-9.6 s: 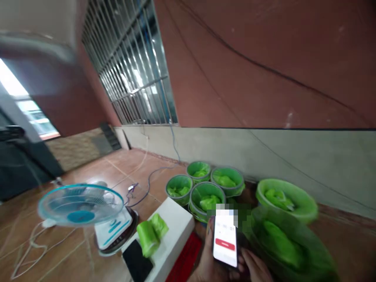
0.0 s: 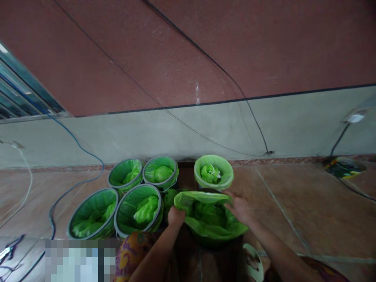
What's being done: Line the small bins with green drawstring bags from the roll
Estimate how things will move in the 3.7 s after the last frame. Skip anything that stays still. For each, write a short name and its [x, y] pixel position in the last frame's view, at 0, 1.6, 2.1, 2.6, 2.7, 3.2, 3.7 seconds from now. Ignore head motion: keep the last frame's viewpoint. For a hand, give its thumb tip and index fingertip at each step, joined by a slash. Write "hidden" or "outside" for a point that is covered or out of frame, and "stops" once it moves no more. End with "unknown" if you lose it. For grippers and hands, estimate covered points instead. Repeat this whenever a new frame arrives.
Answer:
filled green drawstring bag: [209, 217] [213, 230] [209, 226] [209, 226] [209, 227] [209, 227] [209, 219]
right hand: [226, 204]/[224, 194] [212, 219]/[207, 213] [220, 234]/[220, 235] unknown

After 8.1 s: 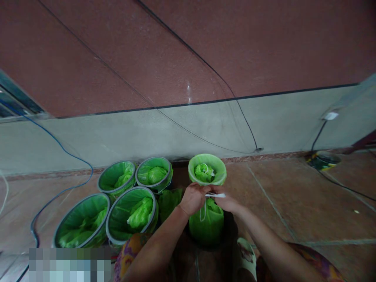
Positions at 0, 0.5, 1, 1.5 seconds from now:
left hand: [207, 195]/[211, 195] [208, 191]/[211, 189] [193, 192]/[194, 196] [205, 187]/[204, 192]

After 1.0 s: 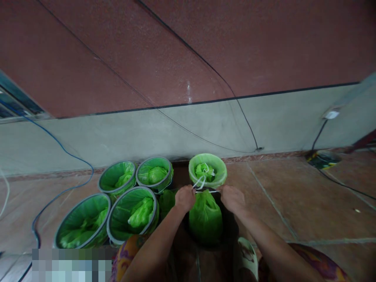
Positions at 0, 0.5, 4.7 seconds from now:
left hand: [194, 191]/[195, 195] [206, 186]/[205, 192] [187, 188]/[186, 182]

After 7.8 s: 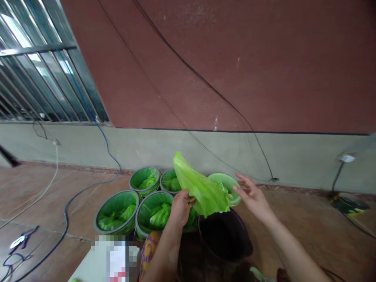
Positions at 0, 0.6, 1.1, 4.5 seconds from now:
empty green drawstring bag: [200, 189] [216, 214] [217, 207] [184, 277]
left hand: [190, 190]/[191, 193] [183, 209]/[181, 212] [202, 213]/[188, 194] [168, 253]/[165, 243]
right hand: [230, 186]/[232, 176] [251, 215]/[251, 213] [255, 215]/[259, 203] [217, 271]/[215, 269]

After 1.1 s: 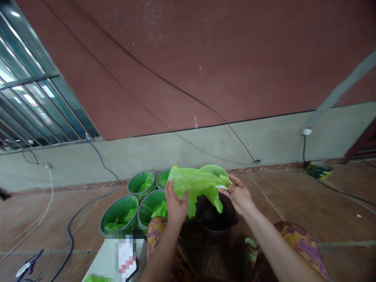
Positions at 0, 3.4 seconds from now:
empty green drawstring bag: [197, 185] [177, 240]
left hand: [186, 192]/[174, 181] [162, 224]/[160, 220]
right hand: [224, 184]/[228, 176] [202, 231]/[202, 233]

